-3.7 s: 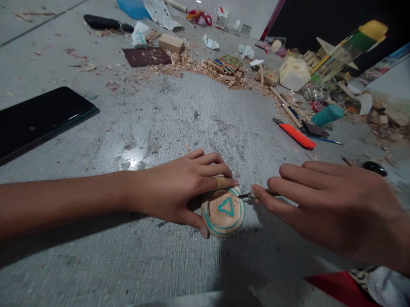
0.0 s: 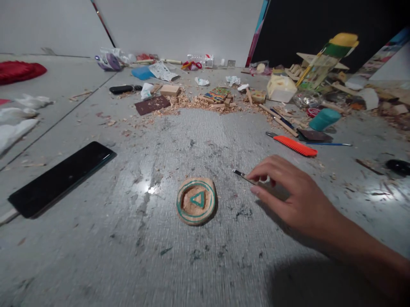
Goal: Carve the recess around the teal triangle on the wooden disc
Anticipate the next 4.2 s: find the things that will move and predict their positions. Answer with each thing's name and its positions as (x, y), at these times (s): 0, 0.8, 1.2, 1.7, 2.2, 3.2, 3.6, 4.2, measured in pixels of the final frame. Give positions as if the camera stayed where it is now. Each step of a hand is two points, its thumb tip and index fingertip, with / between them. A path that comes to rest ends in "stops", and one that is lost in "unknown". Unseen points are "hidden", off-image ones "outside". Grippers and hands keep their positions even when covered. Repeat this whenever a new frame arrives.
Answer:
wooden disc with teal triangle: (197, 201) (200, 205) (199, 204) (198, 202) (202, 214) (201, 219) stops
small wood-handled carving chisel: (248, 178) (218, 196) (215, 197) (234, 173) (245, 171) (222, 209) (226, 211) (225, 207)
right hand: (253, 186)/(250, 184) (208, 193)/(211, 197) (205, 194)/(210, 199) (231, 170)/(227, 169) (244, 179)/(251, 179) (244, 225)/(226, 215) (244, 220)/(230, 209) (241, 213)/(231, 208)

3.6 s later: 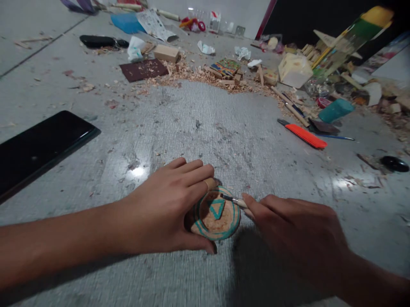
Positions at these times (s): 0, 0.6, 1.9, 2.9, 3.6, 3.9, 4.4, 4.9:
small wood-handled carving chisel: (240, 203) (240, 200) (237, 194) (243, 193) (236, 196) (233, 196) (238, 192) (236, 191)
left hand: (225, 258)/(215, 197) (223, 255)/(219, 194) (221, 252)/(214, 193) (223, 252)/(212, 193) (226, 255)/(215, 196) (224, 256)/(215, 195) (222, 254)/(215, 193) (220, 252)/(219, 193)
right hand: (262, 213)/(243, 201) (262, 208)/(246, 201) (254, 198)/(242, 195) (244, 191)/(246, 193) (248, 196)/(256, 207) (252, 197)/(242, 196) (258, 190)/(253, 194) (248, 189)/(239, 190)

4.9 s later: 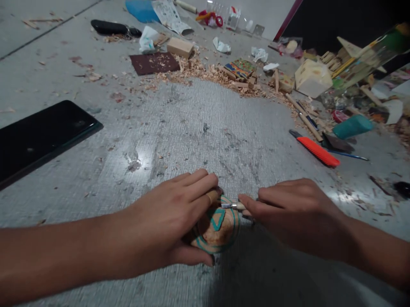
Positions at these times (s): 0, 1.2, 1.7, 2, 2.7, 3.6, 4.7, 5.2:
left hand: (217, 274)/(222, 207) (220, 277)/(224, 204) (217, 277)/(222, 205) (218, 267)/(226, 198) (216, 272)/(221, 206) (221, 271)/(222, 204) (221, 272)/(223, 203) (220, 277)/(227, 204)
right hand: (254, 206)/(243, 204) (251, 210)/(240, 206) (251, 208)/(245, 205) (256, 204)/(254, 200) (251, 205)/(258, 209) (267, 223)/(251, 227) (251, 209)/(253, 211) unknown

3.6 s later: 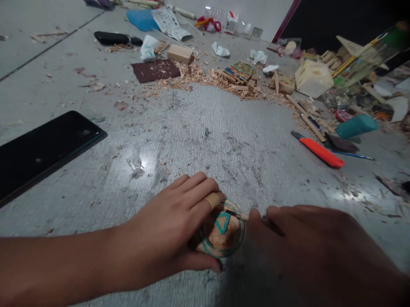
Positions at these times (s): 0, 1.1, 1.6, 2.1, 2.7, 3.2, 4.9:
wooden disc with teal triangle: (223, 229) (224, 227) (226, 230) (226, 230) (228, 232) (227, 232) (199, 189)
small wood-handled carving chisel: (243, 217) (248, 211) (249, 212) (250, 214) (242, 215) hidden (265, 216)
left hand: (227, 277)/(226, 208) (227, 278)/(227, 207) (226, 283)/(230, 209) (227, 281)/(230, 208) (231, 290)/(235, 212) (227, 286)/(234, 208) (188, 200)/(226, 161)
right hand: (272, 228)/(256, 232) (255, 213)/(257, 215) unknown

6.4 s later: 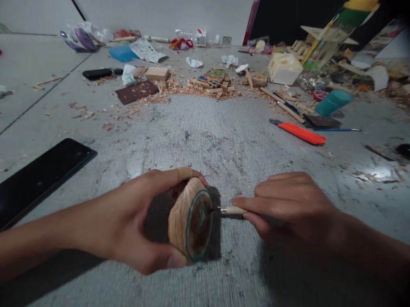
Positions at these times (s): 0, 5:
wooden disc with teal triangle: (191, 220) (167, 188)
left hand: (184, 252)/(211, 191) (172, 221)/(187, 158)

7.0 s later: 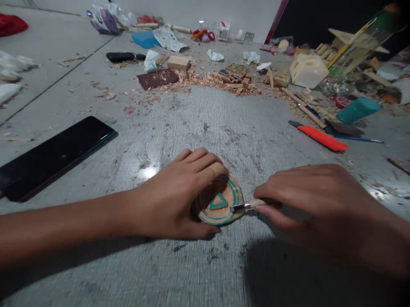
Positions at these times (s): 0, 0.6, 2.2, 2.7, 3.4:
wooden disc with teal triangle: (219, 201) (215, 202) (214, 206) (212, 205) (212, 212)
small wood-handled carving chisel: (252, 205) (248, 206) (242, 217) (249, 214) (242, 223)
left hand: (218, 230)/(227, 184) (214, 231)/(225, 182) (215, 231)/(222, 180) (215, 231)/(219, 180) (214, 243)/(223, 192)
right hand: (262, 203)/(259, 205) (264, 203)/(282, 217) (284, 244)/(268, 252) (264, 221)/(267, 233) (286, 248)/(289, 274)

